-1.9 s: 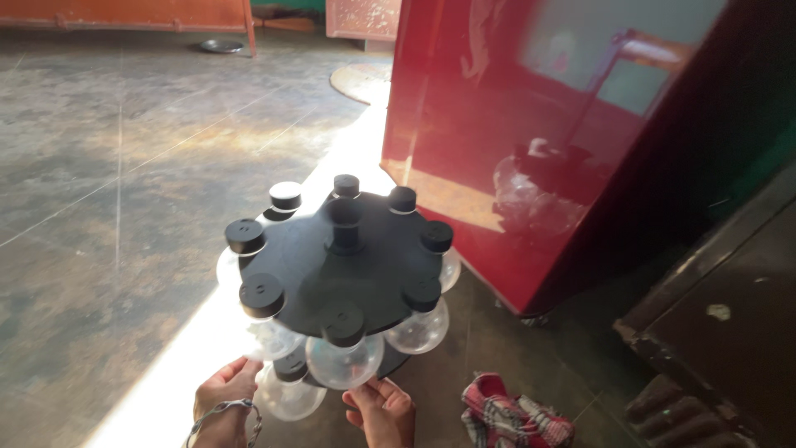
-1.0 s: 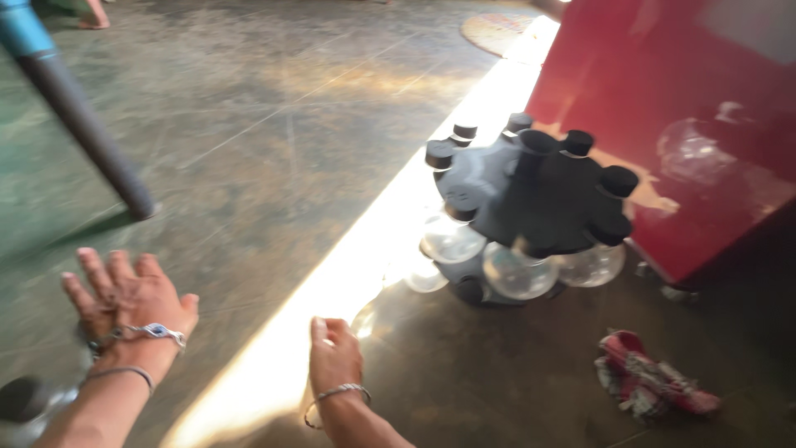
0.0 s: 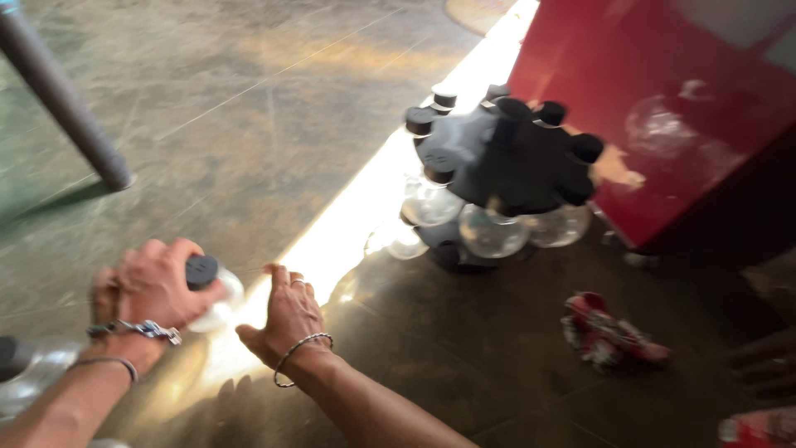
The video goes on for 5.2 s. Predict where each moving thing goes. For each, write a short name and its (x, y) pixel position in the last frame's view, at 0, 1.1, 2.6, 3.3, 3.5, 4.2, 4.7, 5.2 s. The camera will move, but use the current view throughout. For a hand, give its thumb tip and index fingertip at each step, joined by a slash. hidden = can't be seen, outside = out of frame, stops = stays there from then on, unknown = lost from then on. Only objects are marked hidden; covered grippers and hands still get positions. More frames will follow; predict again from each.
black two-tier spice rack with round jars: (493, 182) (493, 182) (507, 180) (512, 180) (512, 179) (507, 171) (499, 168) (496, 172)
clear round spice jar with black cap: (210, 292) (452, 323) (473, 285) (477, 285) (475, 286) (492, 279) (493, 262) (505, 261)
left hand: (229, 288)/(202, 257) (415, 263)/(407, 278) (454, 237)/(448, 254) (461, 236)/(461, 246) (460, 237)/(460, 247) (465, 237)/(464, 247) (459, 230)/(463, 241) (464, 228)/(478, 236)
right hand: (241, 335)/(269, 272) (458, 315)/(491, 290) (456, 289)/(490, 270) (460, 284)/(488, 267) (460, 288)/(486, 267) (478, 269)/(502, 256) (486, 270)/(501, 248) (493, 259)/(508, 254)

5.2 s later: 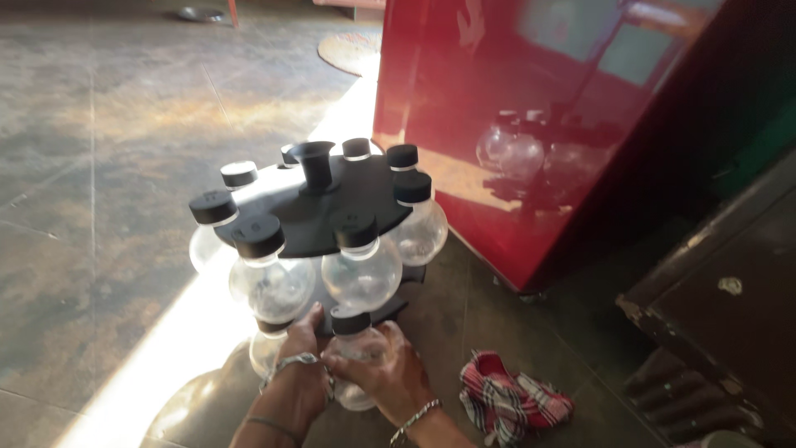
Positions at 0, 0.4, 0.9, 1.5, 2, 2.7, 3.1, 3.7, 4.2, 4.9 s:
black two-tier spice rack with round jars: (320, 243) (318, 234) (313, 234) (312, 231) (314, 231) (323, 253) (330, 261) (328, 261) (327, 256) (315, 240)
clear round spice jar with black cap: (356, 351) (363, 345) (364, 357) (356, 334) (358, 347) (378, 367) (364, 379) (365, 379) (371, 376) (370, 350)
left hand: (318, 304)/(340, 309) (320, 300)/(333, 308) (319, 305)/(339, 309) (314, 300)/(329, 310) (316, 297)/(342, 306) (327, 322)/(342, 350) (325, 323)/(345, 329) (330, 330)/(339, 348) (327, 331)/(335, 347) (318, 322)/(331, 338)
right hand: (329, 361)/(361, 338) (334, 359)/(380, 325) (347, 361)/(359, 338) (328, 355)/(367, 314) (362, 357)/(358, 322) (378, 397)/(379, 325) (352, 403)/(376, 342) (337, 390)/(389, 347) (350, 391)/(385, 339) (348, 356)/(388, 322)

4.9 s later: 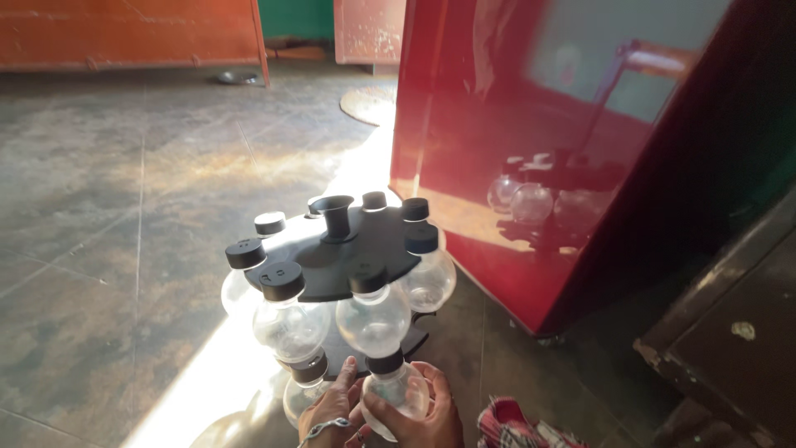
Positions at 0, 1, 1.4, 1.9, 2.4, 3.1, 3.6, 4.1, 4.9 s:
black two-tier spice rack with round jars: (340, 286) (346, 276) (364, 279) (375, 264) (370, 260) (382, 263) (367, 257) (376, 258) (369, 257)
clear round spice jar with black cap: (394, 393) (383, 376) (397, 386) (406, 371) (412, 368) (425, 372) (424, 348) (419, 363) (406, 364)
left hand: (344, 366)/(356, 382) (348, 342)/(350, 366) (369, 347)/(364, 382) (367, 362)/(369, 320) (359, 347)/(374, 319) (385, 335)/(397, 310) (388, 324)/(392, 316) (380, 331)/(393, 306) (365, 327)/(385, 305)
right hand: (373, 400)/(411, 365) (407, 339)/(366, 362) (417, 349)/(401, 360) (429, 332)/(413, 346) (445, 331)/(405, 339) (430, 347)/(412, 345) (399, 351)/(437, 330) (423, 358)/(411, 339) (408, 359)/(401, 343)

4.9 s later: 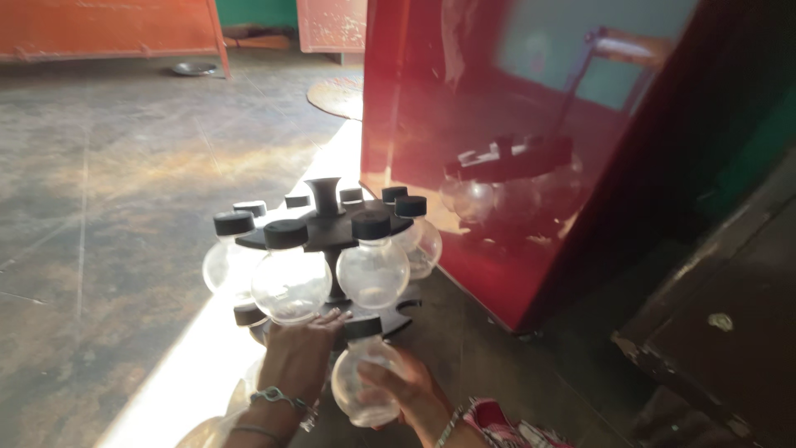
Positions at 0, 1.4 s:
clear round spice jar with black cap: (368, 375) (386, 357)
left hand: (323, 336)/(346, 310) (341, 333)/(354, 320)
right hand: (369, 370)/(364, 351) (369, 369)/(380, 344)

